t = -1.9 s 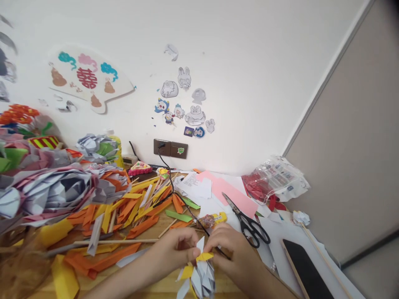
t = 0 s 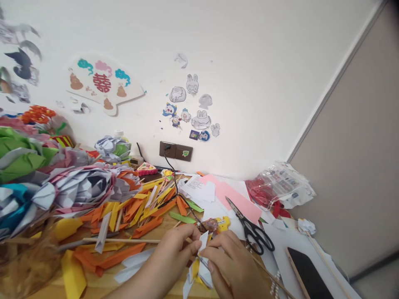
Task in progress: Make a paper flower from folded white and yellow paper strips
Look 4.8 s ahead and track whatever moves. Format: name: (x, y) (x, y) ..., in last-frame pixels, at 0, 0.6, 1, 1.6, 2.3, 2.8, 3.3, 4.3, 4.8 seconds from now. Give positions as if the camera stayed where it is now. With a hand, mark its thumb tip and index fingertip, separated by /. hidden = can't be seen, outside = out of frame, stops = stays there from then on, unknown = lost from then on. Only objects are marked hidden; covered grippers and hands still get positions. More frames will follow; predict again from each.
white and yellow paper flower: (201, 267) (201, 268) (204, 260) (211, 263) (215, 255) (217, 253) (214, 260) (204, 285) (206, 288)
left hand: (206, 243)/(198, 250) (202, 242)/(198, 249) (200, 236)/(201, 247) (206, 240)/(201, 245) (207, 246)/(216, 232) (213, 256)/(225, 236) (213, 251)/(213, 248) (201, 266)/(197, 265) (202, 269)/(199, 273)
right hand: (214, 260)/(202, 259) (216, 260)/(201, 258) (219, 262)/(205, 245) (230, 246)/(222, 236) (225, 245)/(219, 231) (226, 241)/(221, 234) (223, 247)/(219, 245) (206, 267)/(210, 270) (208, 268)/(207, 274)

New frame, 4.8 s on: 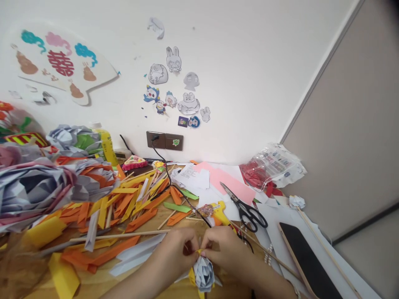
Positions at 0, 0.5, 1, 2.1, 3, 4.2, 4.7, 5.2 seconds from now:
white and yellow paper flower: (202, 271) (200, 271) (197, 266) (191, 253) (206, 229) (199, 259) (198, 262) (198, 264)
left hand: (198, 254)/(195, 258) (193, 254)/(194, 258) (198, 245)/(191, 244) (193, 232)/(186, 234) (202, 242)/(194, 244) (203, 242)/(198, 242) (205, 245)/(194, 242) (202, 246)/(193, 244)
right hand: (204, 252)/(203, 258) (205, 251)/(205, 258) (197, 246)/(191, 252) (210, 246)/(194, 257) (212, 214)/(213, 211) (204, 238)/(198, 237) (198, 249)/(202, 239) (200, 250)/(202, 244)

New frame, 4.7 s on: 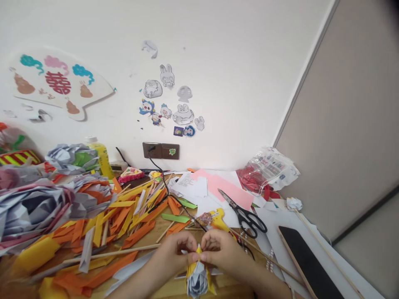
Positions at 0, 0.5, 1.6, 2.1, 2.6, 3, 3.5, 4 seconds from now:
left hand: (205, 256)/(194, 254) (202, 257)/(193, 256) (197, 261)/(192, 266) (200, 259)/(194, 258) (198, 255)/(195, 259) (197, 255)/(194, 260) (196, 252)/(191, 254) (197, 252)/(193, 253)
right hand: (198, 260)/(202, 249) (201, 261)/(202, 255) (202, 264)/(204, 262) (200, 261)/(196, 266) (202, 255)/(200, 266) (200, 256)/(198, 268) (203, 261)/(193, 268) (200, 255)/(196, 263)

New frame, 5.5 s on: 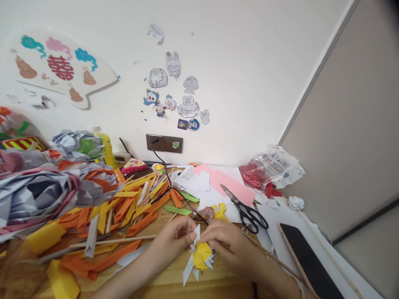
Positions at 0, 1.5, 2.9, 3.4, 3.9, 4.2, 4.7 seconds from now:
white and yellow paper flower: (201, 255) (214, 237) (197, 233) (204, 240) (202, 247) (201, 250) (203, 265)
left hand: (203, 234)/(195, 237) (196, 242)/(206, 232) (202, 241)/(198, 224) (208, 255)/(203, 224) (203, 236)/(204, 232) (203, 238)/(199, 240) (207, 244)/(200, 247)
right hand: (210, 240)/(199, 244) (218, 223)/(209, 218) (212, 222)/(208, 225) (210, 229)/(209, 225) (207, 238)/(205, 233) (206, 240)/(204, 237) (203, 246)/(208, 243)

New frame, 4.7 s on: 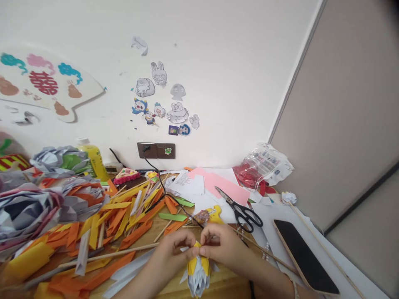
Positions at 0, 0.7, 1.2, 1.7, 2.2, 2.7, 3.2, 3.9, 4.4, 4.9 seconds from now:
white and yellow paper flower: (198, 271) (197, 273) (198, 272) (198, 275) (200, 276) (200, 279) (199, 276) (196, 271) (197, 274) (197, 276)
left hand: (201, 248)/(194, 253) (199, 250)/(195, 258) (195, 248)/(195, 257) (194, 254)/(195, 257) (197, 252)/(196, 246) (195, 253)/(191, 256) (194, 250)/(190, 255) (193, 244)/(188, 250) (192, 248)/(190, 253) (190, 248)/(189, 254)
right hand: (198, 251)/(203, 247) (197, 253)/(200, 252) (200, 249)/(203, 258) (201, 255)/(202, 251) (201, 253)/(200, 259) (198, 257)/(196, 267) (196, 254)/(193, 261) (201, 255)/(192, 264) (205, 256)/(190, 263) (206, 259)/(193, 271)

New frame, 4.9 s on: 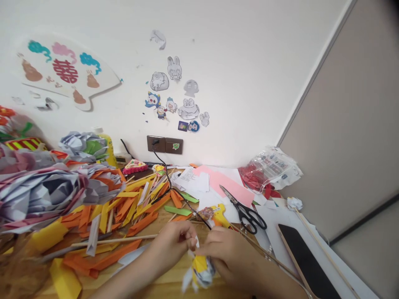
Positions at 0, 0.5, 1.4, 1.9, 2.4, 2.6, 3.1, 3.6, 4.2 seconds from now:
white and yellow paper flower: (201, 268) (205, 265) (198, 245) (190, 234) (196, 239) (195, 238) (195, 239) (199, 238) (197, 234)
left hand: (195, 241)/(194, 246) (199, 240)/(194, 245) (203, 255)/(211, 235) (197, 233)/(193, 229) (203, 243)/(208, 236) (201, 236)/(206, 236) (203, 235)/(204, 234) (201, 242)/(207, 227) (198, 244)/(205, 225)
right hand: (211, 254)/(198, 263) (213, 250)/(197, 260) (210, 228)/(206, 229) (204, 243)/(202, 237) (207, 240)/(206, 248) (207, 242)/(206, 250) (203, 250)/(196, 256) (207, 241)/(206, 246) (208, 232)/(209, 240)

